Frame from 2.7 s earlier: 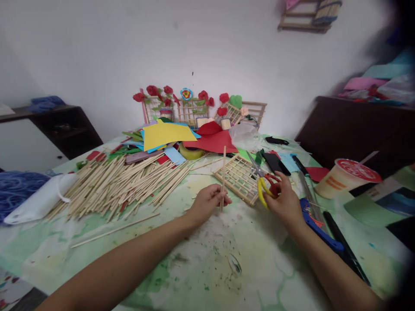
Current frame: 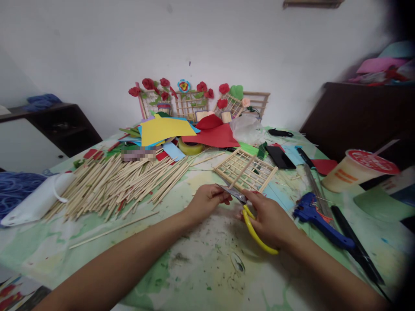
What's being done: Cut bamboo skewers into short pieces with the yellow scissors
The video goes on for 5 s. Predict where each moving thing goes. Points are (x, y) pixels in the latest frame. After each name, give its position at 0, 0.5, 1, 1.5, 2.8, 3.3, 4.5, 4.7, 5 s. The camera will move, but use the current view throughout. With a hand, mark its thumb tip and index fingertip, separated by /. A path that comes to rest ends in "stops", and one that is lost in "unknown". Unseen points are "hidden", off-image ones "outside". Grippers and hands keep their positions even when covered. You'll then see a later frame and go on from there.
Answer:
scissors with yellow and red handles: (249, 210) (247, 211) (249, 211) (246, 212) (246, 212) (247, 213) (259, 192) (258, 186) (260, 190)
bamboo skewer: (235, 181) (236, 180) (238, 180) (236, 179) (235, 180) (239, 182) (242, 197) (239, 198) (239, 202)
left hand: (229, 195)/(233, 201) (228, 190)/(227, 199) (229, 189)/(226, 198) (230, 191)/(225, 198) (230, 190)/(225, 195) (228, 190)/(226, 196) (230, 200)/(233, 199) (230, 204)/(233, 203) (231, 204)/(232, 204)
right hand: (242, 213)/(240, 191) (240, 214)/(240, 190) (240, 215)/(240, 189) (236, 214)/(238, 202) (236, 217)/(238, 191) (240, 219)/(238, 189) (255, 196)/(252, 180) (248, 200)/(244, 197) (244, 204)/(252, 210)

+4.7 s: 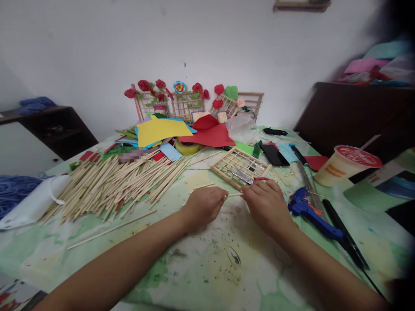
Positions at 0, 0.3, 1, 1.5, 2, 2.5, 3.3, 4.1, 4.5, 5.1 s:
scissors with yellow and red handles: (252, 181) (254, 185) (254, 185) (254, 185) (254, 185) (254, 185) (252, 187) (254, 188) (258, 179) (250, 197)
bamboo skewer: (235, 194) (235, 198) (235, 198) (236, 200) (234, 205) (234, 217) (212, 194) (216, 198) (214, 202) (216, 186)
left hand: (226, 200)/(229, 199) (227, 200)/(228, 200) (227, 193)/(231, 192) (232, 198)/(233, 193) (235, 200)/(231, 198) (236, 199)/(238, 205) (221, 184)/(222, 193) (222, 181)/(223, 185) (223, 184)/(224, 191) (220, 188)/(225, 190)
right hand: (242, 196)/(240, 193) (239, 200)/(247, 205) (238, 203)/(241, 212) (237, 205)/(239, 213) (232, 209)/(235, 223) (228, 209)/(229, 227) (251, 191)/(255, 182) (254, 194)/(258, 183) (256, 188)/(264, 170) (243, 208)/(243, 181)

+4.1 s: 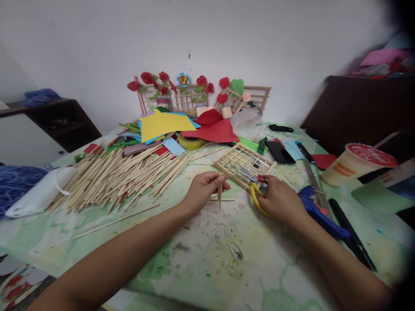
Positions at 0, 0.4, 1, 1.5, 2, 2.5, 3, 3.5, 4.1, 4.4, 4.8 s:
scissors with yellow and red handles: (258, 185) (264, 176) (255, 194) (255, 195) (256, 196) (256, 194) (261, 184) stops
bamboo skewer: (220, 194) (217, 197) (220, 181) (220, 180) (221, 182) (222, 181) (218, 187) (231, 200) (242, 217) (244, 221) (228, 194)
left hand: (227, 177)/(227, 180) (227, 180)/(228, 187) (224, 183)/(229, 186) (225, 184)/(229, 189) (225, 185)/(227, 191) (227, 183)/(228, 187) (217, 168)/(218, 169) (233, 186)/(232, 189) (230, 200)/(247, 194) (236, 209)/(245, 207) (232, 190)/(235, 191)
right hand: (258, 191)/(263, 180) (261, 185)/(269, 167) (247, 204)/(247, 177) (249, 205)/(246, 178) (248, 207)/(246, 179) (251, 200)/(250, 178) (260, 189)/(263, 177) (234, 208)/(234, 222) (237, 205)/(235, 215) (238, 209)/(237, 217) (239, 204)/(238, 211)

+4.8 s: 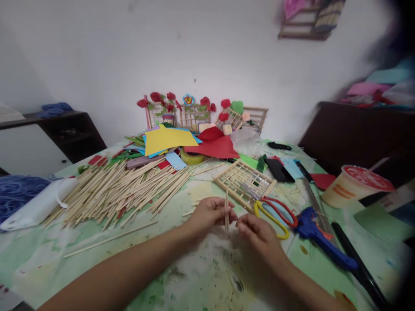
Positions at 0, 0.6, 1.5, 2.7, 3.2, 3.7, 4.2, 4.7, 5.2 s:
scissors with yellow and red handles: (263, 204) (263, 204) (262, 203) (248, 220) (248, 223) stops
bamboo skewer: (227, 213) (227, 212) (228, 209) (223, 198) stops
left hand: (232, 209)/(234, 210) (233, 207)/(232, 207) (233, 211)/(235, 212) (223, 206)/(227, 211) (225, 208)/(229, 215) (225, 205)/(226, 212) (227, 202)/(222, 208) (227, 202)/(225, 206) (225, 203)/(221, 212)
right hand: (238, 224)/(237, 232) (232, 234)/(243, 232) (266, 212)/(268, 200) (244, 230)/(241, 204) (240, 234)/(240, 205) (241, 230)/(238, 213) (238, 235)/(235, 216) (238, 233)/(235, 209) (237, 233)/(234, 213)

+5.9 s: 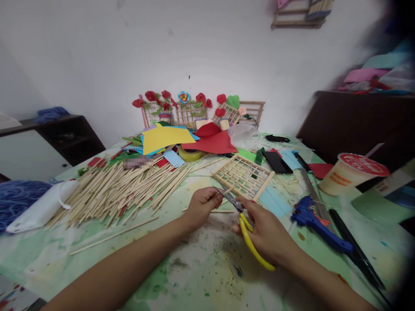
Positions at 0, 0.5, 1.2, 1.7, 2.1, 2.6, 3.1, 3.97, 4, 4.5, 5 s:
scissors with yellow and red handles: (244, 217) (246, 217) (244, 219) (245, 217) (245, 219) (246, 216) (248, 188) (252, 190) stops
bamboo skewer: (223, 194) (223, 194) (224, 196) (224, 195) (224, 196) (224, 195) (210, 181) (225, 195) (225, 195) (224, 196) (214, 189)
left hand: (224, 195)/(219, 206) (226, 195)/(220, 206) (225, 197)/(225, 204) (227, 197)/(224, 205) (225, 197)/(223, 210) (225, 193)/(223, 204) (213, 182)/(215, 187) (223, 197)/(222, 202) (223, 197)/(222, 202) (223, 198)/(217, 203) (217, 189)/(216, 198)
right hand: (234, 225)/(235, 199) (238, 225)/(233, 204) (237, 227)/(235, 199) (237, 225)/(235, 202) (237, 226)/(236, 201) (239, 226)/(237, 198) (250, 186)/(255, 177) (229, 196)/(232, 199) (229, 196)/(233, 198) (229, 197)/(234, 200) (238, 192)/(240, 196)

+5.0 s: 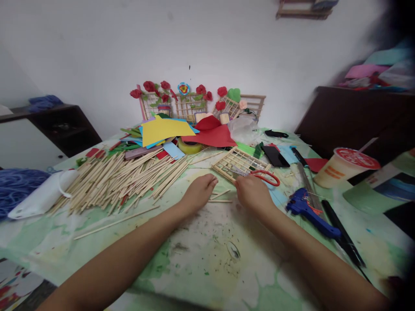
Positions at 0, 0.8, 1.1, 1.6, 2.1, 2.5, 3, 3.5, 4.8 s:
short bamboo piece: (220, 201) (220, 201) (218, 201) (219, 199) (220, 198) (221, 194) (218, 194) (218, 192) (219, 186)
bunch of short bamboo pieces: hidden (211, 185) (212, 187) (211, 182) (203, 192) (210, 189) (215, 188) (216, 190) (218, 187)
left hand: (218, 180)/(216, 188) (214, 190)/(212, 179) (213, 193)/(208, 191) (206, 184)/(206, 186) (201, 198)/(196, 199) (208, 192)/(205, 194) (222, 184)/(220, 188) (225, 186)/(224, 183) (224, 189)/(227, 189)
right hand: (237, 182)/(239, 187) (228, 201)/(226, 194) (227, 202)/(229, 201) (232, 203)/(231, 203) (232, 204)/(231, 205) (233, 202)/(231, 203) (218, 195)/(219, 208) (219, 196)/(218, 203) (220, 199)/(221, 169)

